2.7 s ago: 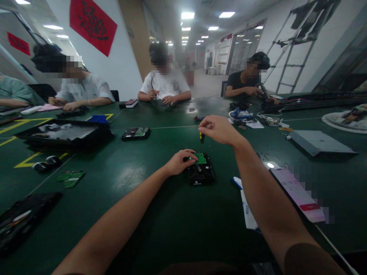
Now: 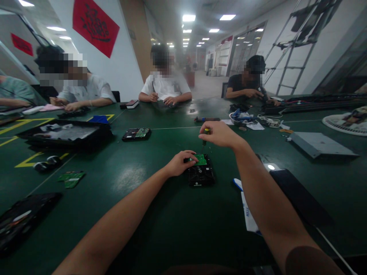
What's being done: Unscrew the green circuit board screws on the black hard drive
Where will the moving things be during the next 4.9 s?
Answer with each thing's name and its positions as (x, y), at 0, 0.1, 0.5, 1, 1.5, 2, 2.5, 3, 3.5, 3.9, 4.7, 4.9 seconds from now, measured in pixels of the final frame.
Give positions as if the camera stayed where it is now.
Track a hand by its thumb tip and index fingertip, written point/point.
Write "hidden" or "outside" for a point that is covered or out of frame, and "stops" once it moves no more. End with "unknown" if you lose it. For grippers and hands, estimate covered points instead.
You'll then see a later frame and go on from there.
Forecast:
yellow and black screwdriver: (205, 137) (206, 138) (208, 126) (202, 122) (262, 169) (217, 150) (221, 144) (216, 148) (216, 147) (215, 147) (210, 143) (209, 142)
right hand: (200, 136)/(202, 135) (201, 140)/(201, 136) (203, 129)/(204, 126) (207, 129)/(204, 123) (268, 183)/(268, 176) (223, 158)/(218, 151) (218, 146)/(223, 138) (211, 148)/(216, 137) (212, 148)/(216, 136) (212, 148)/(215, 136) (209, 147)/(210, 131) (207, 146)/(211, 133)

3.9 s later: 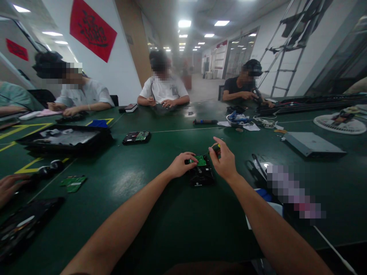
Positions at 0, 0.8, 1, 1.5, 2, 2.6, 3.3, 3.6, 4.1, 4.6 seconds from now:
yellow and black screwdriver: (214, 148) (210, 144) stops

